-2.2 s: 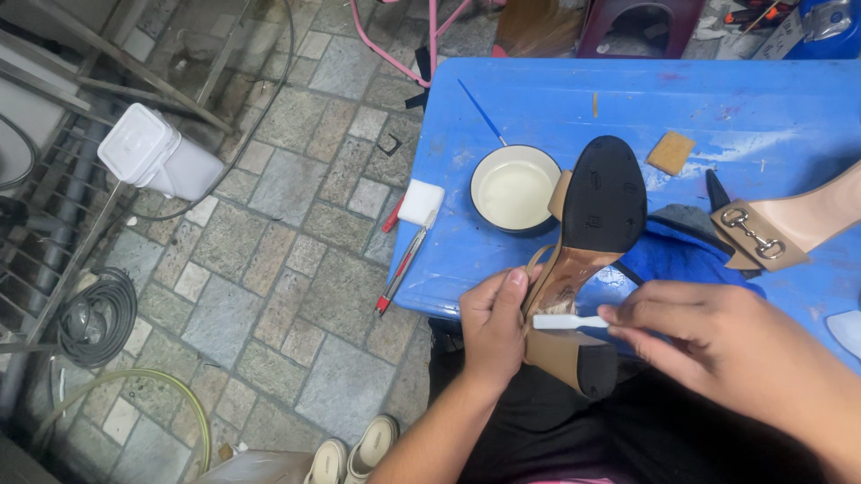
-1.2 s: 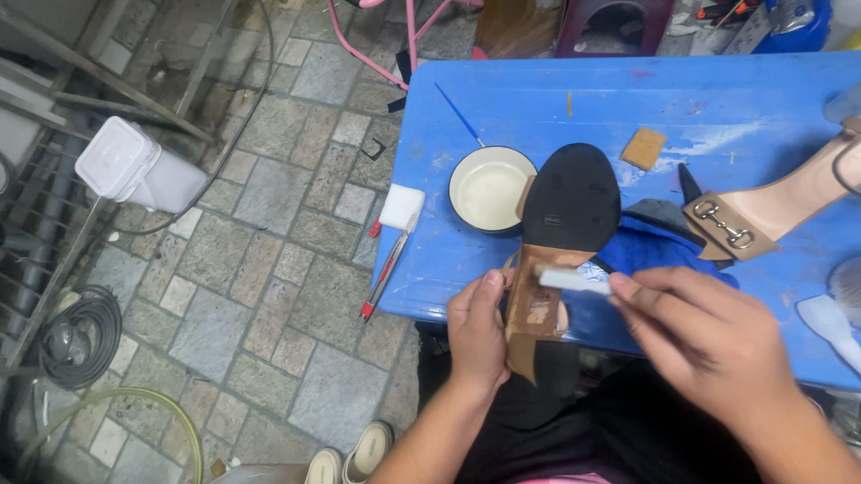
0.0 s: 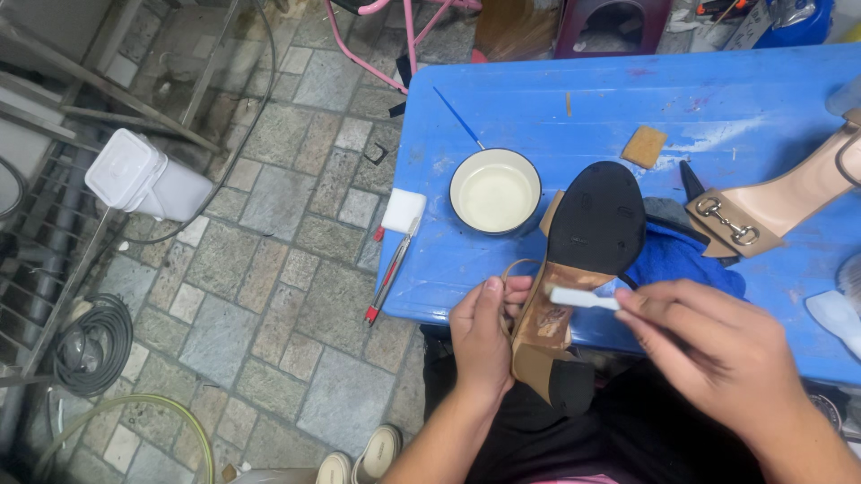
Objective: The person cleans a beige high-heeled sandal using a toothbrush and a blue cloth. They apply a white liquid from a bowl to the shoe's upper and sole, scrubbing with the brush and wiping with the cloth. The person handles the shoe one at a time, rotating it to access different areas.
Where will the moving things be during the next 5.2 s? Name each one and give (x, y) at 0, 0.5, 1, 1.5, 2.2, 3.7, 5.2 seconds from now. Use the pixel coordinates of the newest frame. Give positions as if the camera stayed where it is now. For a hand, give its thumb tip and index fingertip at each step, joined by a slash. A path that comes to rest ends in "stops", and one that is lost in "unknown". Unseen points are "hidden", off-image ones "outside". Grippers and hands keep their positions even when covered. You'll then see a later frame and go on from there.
beige high-heeled sandal: (572, 282) (561, 277) (559, 277) (459, 259) (488, 257) (537, 268) (532, 248)
white toothbrush: (612, 304) (624, 298) (603, 301) (523, 190) (580, 246) (533, 311) (549, 271)
left hand: (491, 279)/(526, 281) (483, 275)/(515, 280) (481, 274)/(511, 281) (386, 284)/(416, 282) (413, 280)/(440, 280) (441, 268)/(470, 281) (455, 259)/(450, 275)
right hand: (629, 321)/(631, 301) (636, 316)/(643, 300) (628, 314)/(631, 298) (533, 198)/(537, 192) (585, 257)/(590, 231) (572, 317)/(540, 294) (572, 291)/(550, 260)

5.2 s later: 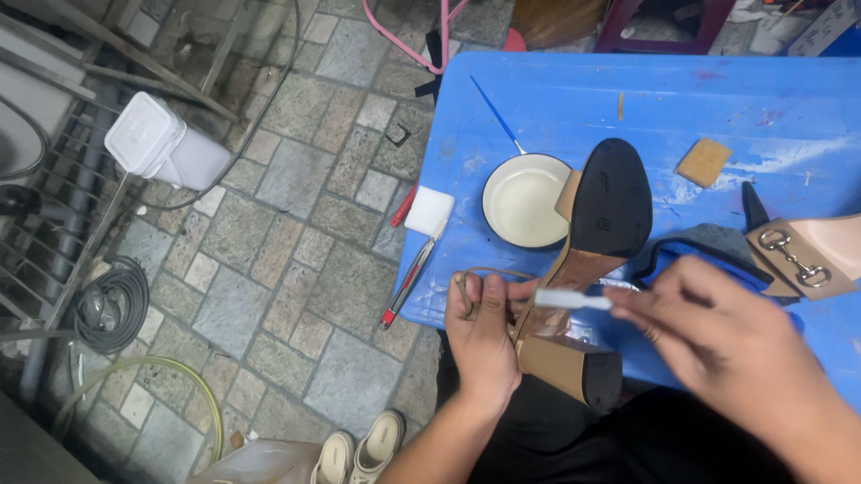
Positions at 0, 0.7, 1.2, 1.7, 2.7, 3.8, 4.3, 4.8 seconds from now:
beige high-heeled sandal: (581, 272) (575, 265) (552, 247) (532, 223) (559, 222) (567, 284) (587, 273) (621, 285)
white toothbrush: (603, 304) (578, 325) (596, 366) (601, 392) (575, 403) (693, 272) (789, 287) (789, 287)
blue and gray cloth: (706, 262) (706, 262) (706, 262) (706, 262) (706, 262) (706, 262) (766, 326) outside
left hand: (492, 276)/(485, 293) (508, 279)/(492, 291) (496, 275)/(509, 271) (485, 258)/(479, 275) (435, 283)/(515, 255) (449, 272)/(481, 303) (465, 264)/(492, 295) (477, 272)/(527, 298)
right hand: (627, 329)/(606, 292) (627, 332)/(615, 300) (614, 385)/(606, 362) (601, 399)/(598, 376) (580, 382)/(580, 359) (669, 236)/(677, 218) (756, 312)/(843, 243) (833, 393)/outside

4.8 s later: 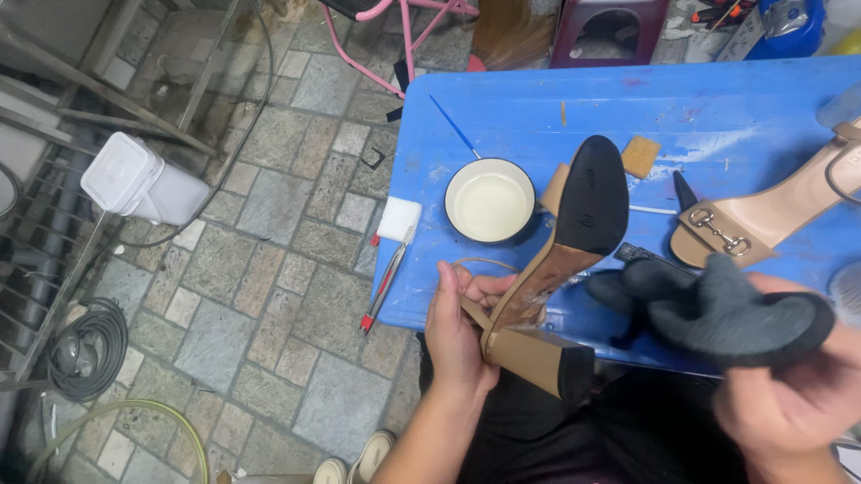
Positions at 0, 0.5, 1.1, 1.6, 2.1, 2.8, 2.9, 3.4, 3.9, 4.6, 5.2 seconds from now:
beige high-heeled sandal: (558, 266) (595, 274) (622, 316) (597, 272) (544, 277) (564, 272) (562, 270) (558, 282) (580, 314) (559, 309) (552, 294)
blue and gray cloth: (720, 309) (520, 340) (578, 327) (624, 259) (571, 238) (578, 286) (569, 291) (565, 293) (570, 301) (512, 267) (525, 302)
left hand: (436, 266)/(481, 286) (458, 272)/(488, 290) (518, 286)/(548, 286) (607, 350)/(538, 270) (546, 265)/(565, 252) (569, 311)/(566, 277) (572, 326)/(563, 284) (561, 310)/(553, 281) (561, 313)/(546, 281) (501, 266)/(490, 227) (521, 299)/(514, 271)
right hand: (723, 334)/(761, 314) (591, 351)/(548, 320) (597, 311)/(587, 297) (569, 307)/(604, 251) (566, 377)/(603, 241) (578, 354)/(585, 315) (578, 348)/(589, 321) (576, 347)/(593, 328) (603, 350)/(584, 313) (580, 353)/(582, 297) (584, 351)/(586, 295)

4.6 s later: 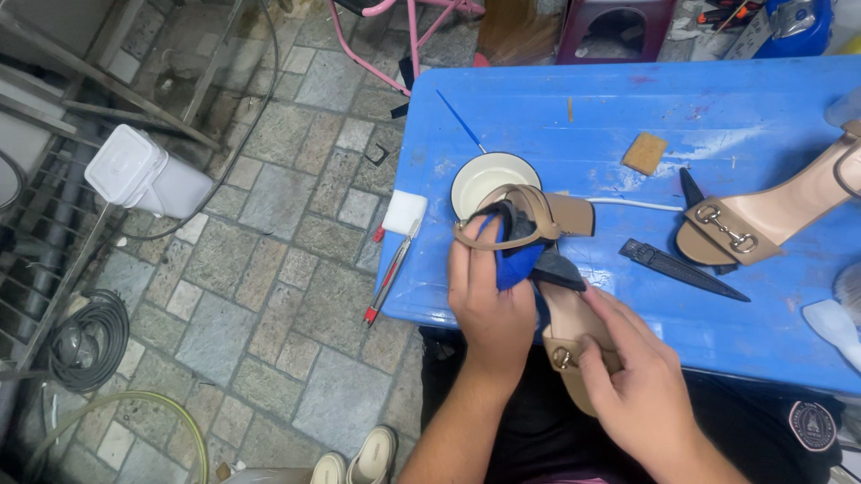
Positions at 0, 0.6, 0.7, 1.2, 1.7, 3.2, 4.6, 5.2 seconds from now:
beige high-heeled sandal: (565, 298) (559, 284) (561, 286) (582, 265) (601, 292) (587, 313) (615, 345) (621, 336)
blue and gray cloth: (519, 255) (531, 292) (523, 290) (547, 411) (556, 308) (521, 316) (543, 293) (493, 332)
left hand: (508, 255)/(498, 215) (526, 289)/(520, 261) (525, 280)/(516, 258) (559, 425)/(556, 372) (575, 311)/(534, 222) (545, 331)/(534, 296) (529, 304)/(553, 263) (441, 317)/(451, 312)
right hand: (585, 343)/(588, 288) (589, 342)/(593, 286) (594, 340)/(595, 287) (637, 312)/(632, 290) (656, 347)/(665, 350) (600, 339)/(590, 314) (657, 358)/(637, 326) (658, 347)/(646, 317)

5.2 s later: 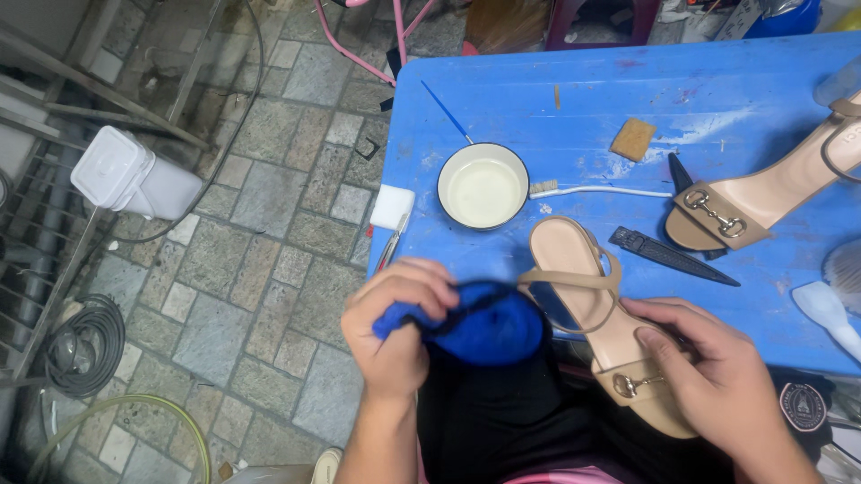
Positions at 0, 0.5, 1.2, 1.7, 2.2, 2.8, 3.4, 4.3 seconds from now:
beige high-heeled sandal: (608, 325) (590, 255) (618, 258) (626, 243) (626, 243) (626, 243) (626, 243) (648, 276)
blue and gray cloth: (478, 325) (475, 358) (530, 354) (538, 336) (485, 385) (530, 268) (505, 244) (703, 301)
left hand: (425, 312)/(435, 308) (431, 334)/(448, 324) (480, 330)/(495, 325) (486, 311)/(467, 298) (431, 318)/(401, 325) (463, 293)/(452, 289) (418, 315)/(415, 320) (687, 245)/(681, 226)
right hand: (645, 335)/(632, 305) (601, 289)/(592, 274) (642, 290)/(643, 270) (579, 347)/(572, 292) (561, 431)/(569, 424) (509, 209)/(501, 193) (478, 220)/(486, 194) (713, 227)/(699, 219)

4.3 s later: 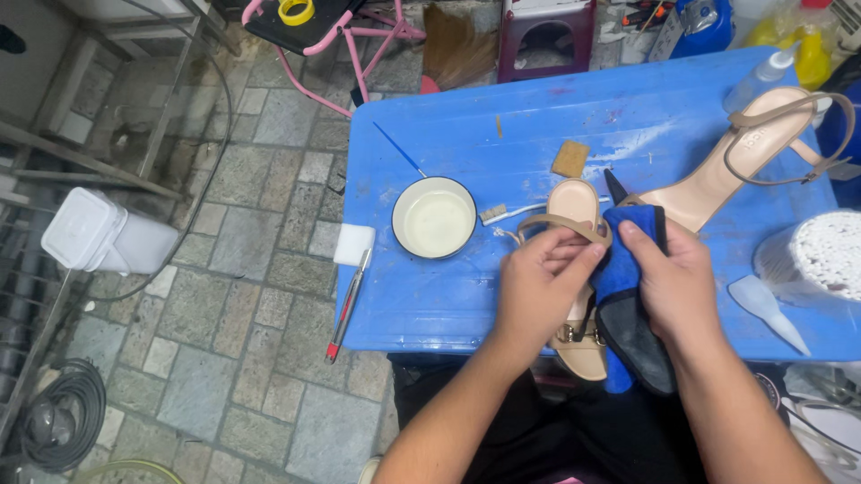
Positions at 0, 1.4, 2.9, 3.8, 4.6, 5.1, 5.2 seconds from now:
beige high-heeled sandal: (576, 280) (552, 271) (573, 283) (562, 238) (575, 281) (573, 264) (581, 267)
blue and gray cloth: (630, 296) (598, 265) (588, 239) (609, 282) (668, 270) (584, 324) (577, 315)
left hand: (599, 248)/(595, 230) (520, 229)/(505, 207) (545, 237)/(550, 213) (566, 227)/(529, 238) (538, 244)/(528, 217) (474, 265)/(499, 262) (474, 273)/(507, 270)
right hand: (626, 226)/(615, 219) (574, 250)/(583, 224) (592, 246)/(582, 232) (553, 307)/(548, 282) (673, 256)/(680, 234) (577, 338)/(581, 312) (573, 338)/(574, 314)

